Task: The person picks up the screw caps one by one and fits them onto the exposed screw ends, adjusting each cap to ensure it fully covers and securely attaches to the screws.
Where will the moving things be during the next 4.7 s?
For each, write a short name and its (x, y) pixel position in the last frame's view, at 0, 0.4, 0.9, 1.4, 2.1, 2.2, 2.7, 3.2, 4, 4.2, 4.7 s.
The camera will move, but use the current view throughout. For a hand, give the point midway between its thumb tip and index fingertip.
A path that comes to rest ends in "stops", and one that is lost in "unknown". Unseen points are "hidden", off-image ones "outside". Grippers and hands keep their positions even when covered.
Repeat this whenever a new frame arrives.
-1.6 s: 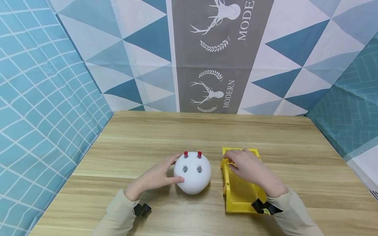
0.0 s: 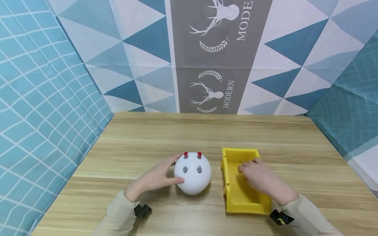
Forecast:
right hand: (241, 177) (243, 176) (245, 176) (245, 176) (244, 176) (245, 176) (243, 176) (244, 173) (237, 170) (234, 169) (225, 166)

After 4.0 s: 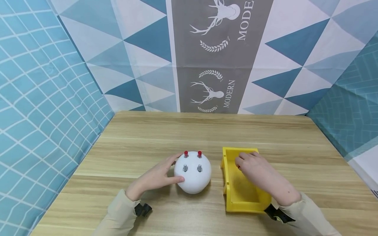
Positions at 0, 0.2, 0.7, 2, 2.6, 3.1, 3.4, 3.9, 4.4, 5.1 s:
small red screw cap: hidden hidden (228, 165) (209, 159) (198, 161) (192, 164) (189, 164) (187, 164) (185, 164) hidden
right hand: (238, 169) (234, 169) (225, 165) (205, 162) (193, 166) (187, 168) (185, 168) (182, 167) (179, 166) (178, 167)

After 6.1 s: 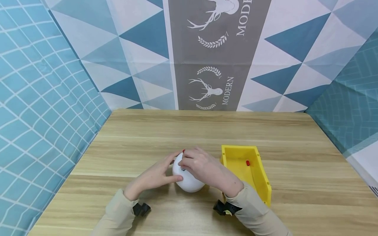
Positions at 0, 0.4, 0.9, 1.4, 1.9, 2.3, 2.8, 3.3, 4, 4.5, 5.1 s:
right hand: (177, 168) (176, 168) (176, 168) (181, 168) (191, 167) (201, 165) (213, 164) (227, 165) (239, 167) (240, 167) (244, 165)

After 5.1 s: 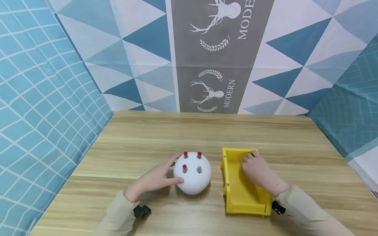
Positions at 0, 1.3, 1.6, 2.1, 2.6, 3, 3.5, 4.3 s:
small red screw cap: hidden hidden hidden hidden hidden hidden (236, 166) (217, 167)
right hand: (245, 167) (244, 168) (243, 168) (243, 169) (247, 171) (244, 171) (232, 167) (213, 171)

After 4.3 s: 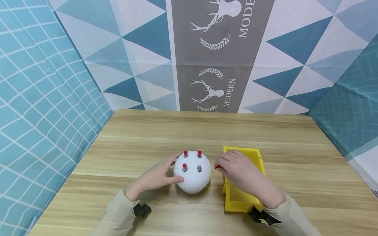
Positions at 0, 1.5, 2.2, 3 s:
right hand: (213, 170) (194, 167) stops

